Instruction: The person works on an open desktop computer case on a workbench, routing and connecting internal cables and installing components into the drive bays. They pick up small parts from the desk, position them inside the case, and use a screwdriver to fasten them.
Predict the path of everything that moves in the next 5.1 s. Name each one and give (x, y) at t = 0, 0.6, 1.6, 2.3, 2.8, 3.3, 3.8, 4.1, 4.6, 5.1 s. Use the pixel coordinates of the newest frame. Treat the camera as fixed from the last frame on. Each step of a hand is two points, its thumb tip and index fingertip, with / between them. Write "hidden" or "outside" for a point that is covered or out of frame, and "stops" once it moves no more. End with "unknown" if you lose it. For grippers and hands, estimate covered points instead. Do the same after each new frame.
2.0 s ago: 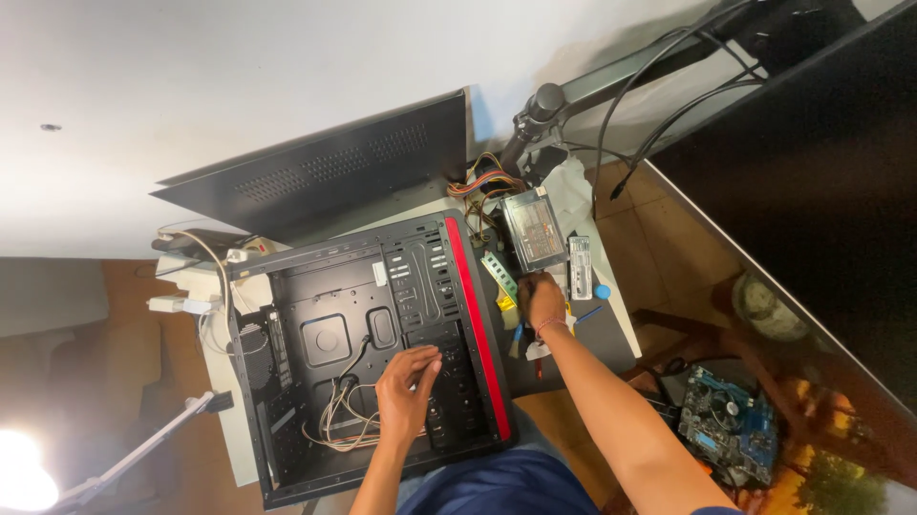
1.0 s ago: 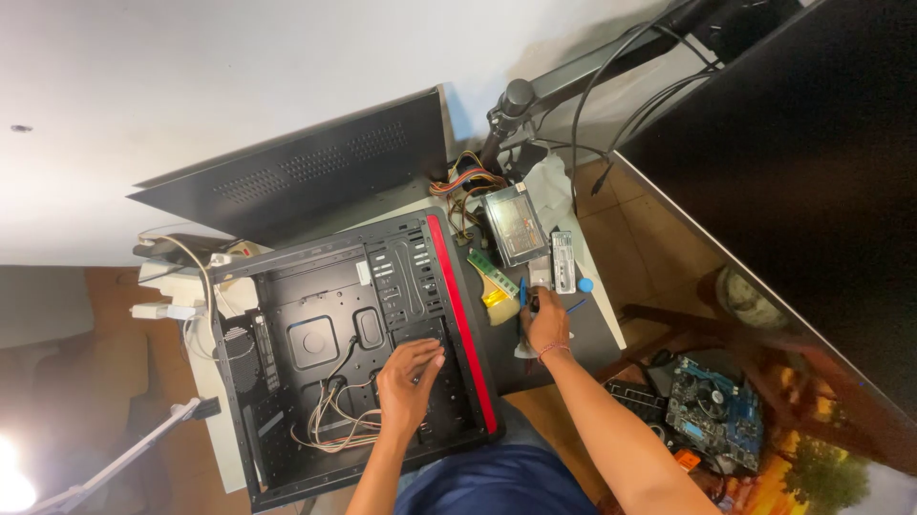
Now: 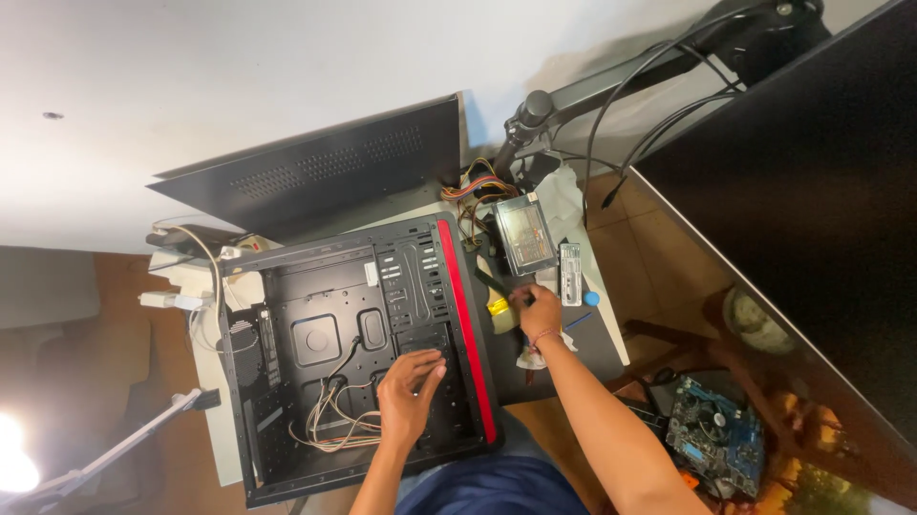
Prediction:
green RAM stick: (496, 285) (533, 241) (521, 225) stops
small blue screwdriver: (577, 319) (577, 319) (577, 319) (577, 319) (577, 319) (575, 323) (573, 326) (584, 296) (585, 285) (593, 286)
left hand: (440, 368)/(438, 355) (446, 356)/(441, 343) (461, 342)/(463, 338) (471, 304)/(478, 305) (495, 302)/(501, 307) (534, 295)/(532, 298) (526, 318)/(521, 315) (524, 350)/(520, 345) (416, 325)/(401, 314) (393, 313)/(378, 300)
right hand: (513, 298)/(517, 292) (549, 264)/(550, 258) (544, 241)/(551, 242) (510, 281)/(521, 257) (505, 312)/(506, 296) (543, 305)/(547, 293) (555, 316)/(556, 314) (572, 286)/(575, 284) (573, 275)/(576, 272) (577, 278)/(584, 277)

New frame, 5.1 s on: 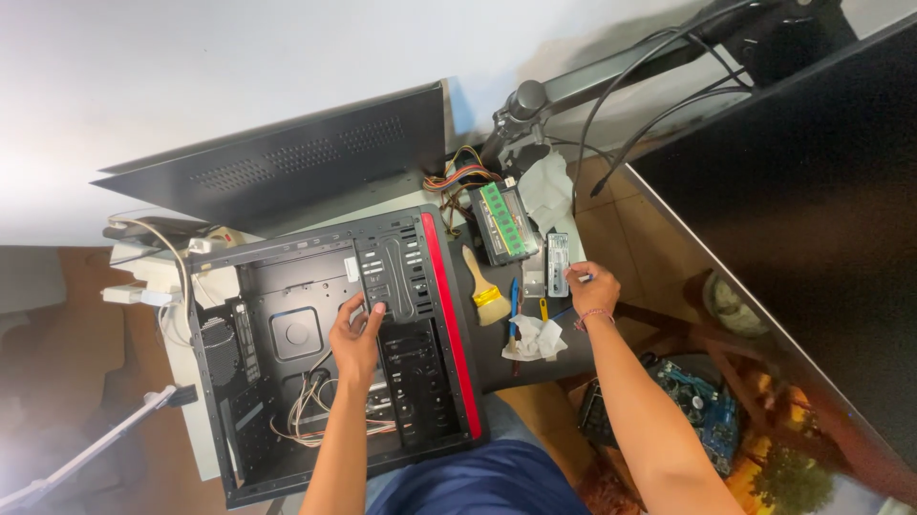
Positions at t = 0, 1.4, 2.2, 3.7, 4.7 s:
small blue screwdriver: (583, 278) (565, 279) hidden hidden (555, 309)
right hand: (567, 269)/(574, 268) (558, 282)/(557, 271) (544, 304)/(537, 285) (538, 312)/(535, 292) (552, 305)/(552, 298)

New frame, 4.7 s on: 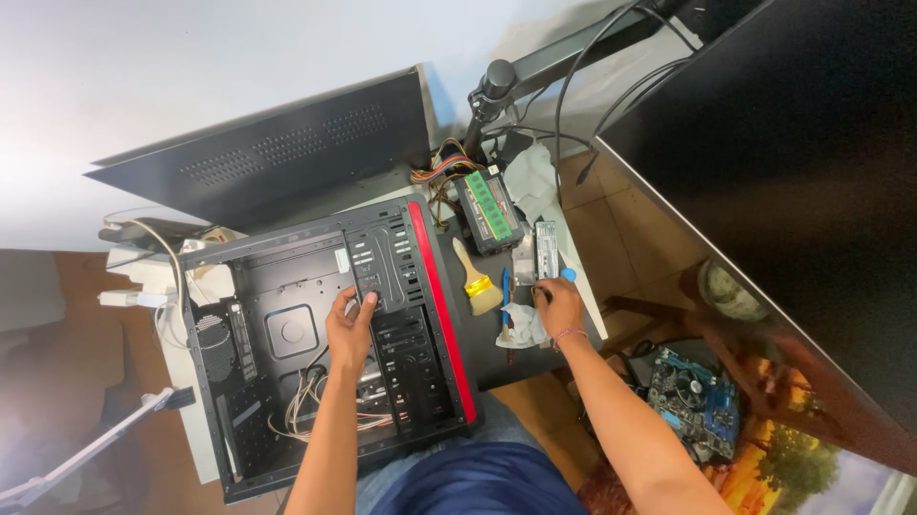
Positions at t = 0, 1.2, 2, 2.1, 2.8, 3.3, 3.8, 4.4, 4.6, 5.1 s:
small blue screwdriver: (543, 293) hidden hidden hidden hidden hidden hidden (570, 299) (566, 303) (563, 287)
right hand: (541, 290)/(540, 283) (523, 281)/(521, 276) (520, 283)/(525, 285) (520, 284)/(524, 285) (538, 280)/(531, 273) (556, 268)/(554, 264) (530, 279)/(532, 277) (539, 275)/(537, 280) (539, 270)/(539, 280) (551, 265)/(556, 267)

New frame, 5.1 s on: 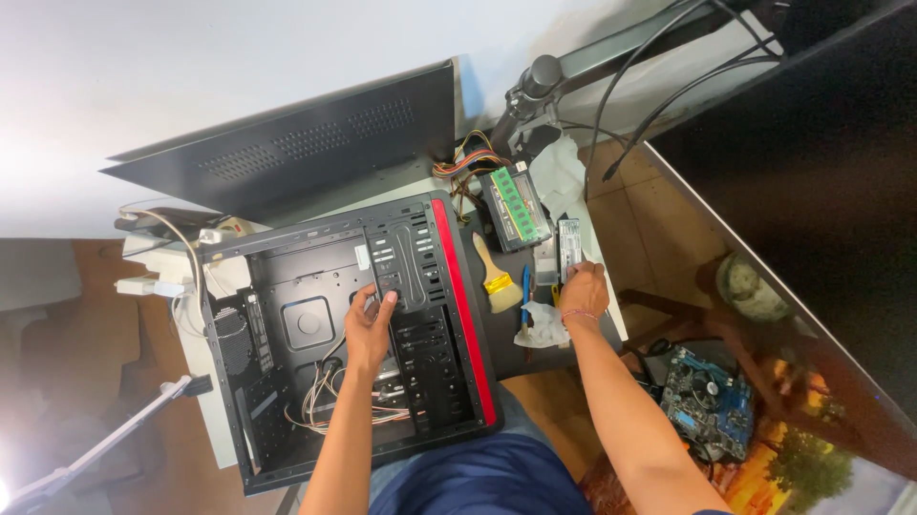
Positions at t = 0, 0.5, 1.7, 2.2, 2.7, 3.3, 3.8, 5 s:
small blue screwdriver: (582, 290) (580, 272) (435, 271) (434, 276) (430, 275) (429, 274) (429, 277) (413, 278)
left hand: (393, 295)/(386, 286) (394, 290)/(388, 282) (399, 288)/(395, 271) stops
right hand: (572, 267)/(577, 270) (579, 266)/(581, 264) (436, 273)/(441, 264) (430, 278)/(439, 269) (429, 276)/(436, 266) (429, 275)/(436, 267) (429, 278)/(436, 268) (415, 279)/(425, 271)

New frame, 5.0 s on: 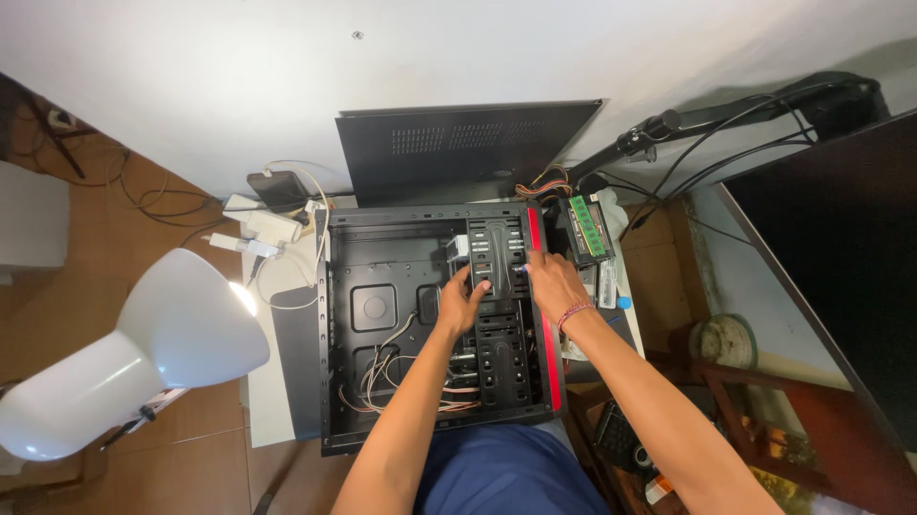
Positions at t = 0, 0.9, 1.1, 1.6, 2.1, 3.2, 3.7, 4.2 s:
right hand: (527, 268)/(533, 264) (524, 274)/(531, 268) (530, 271)/(548, 278) (530, 272)/(534, 273) (540, 275)/(533, 273) (528, 271)/(543, 282) (531, 273)/(540, 271) (528, 269)/(535, 268)

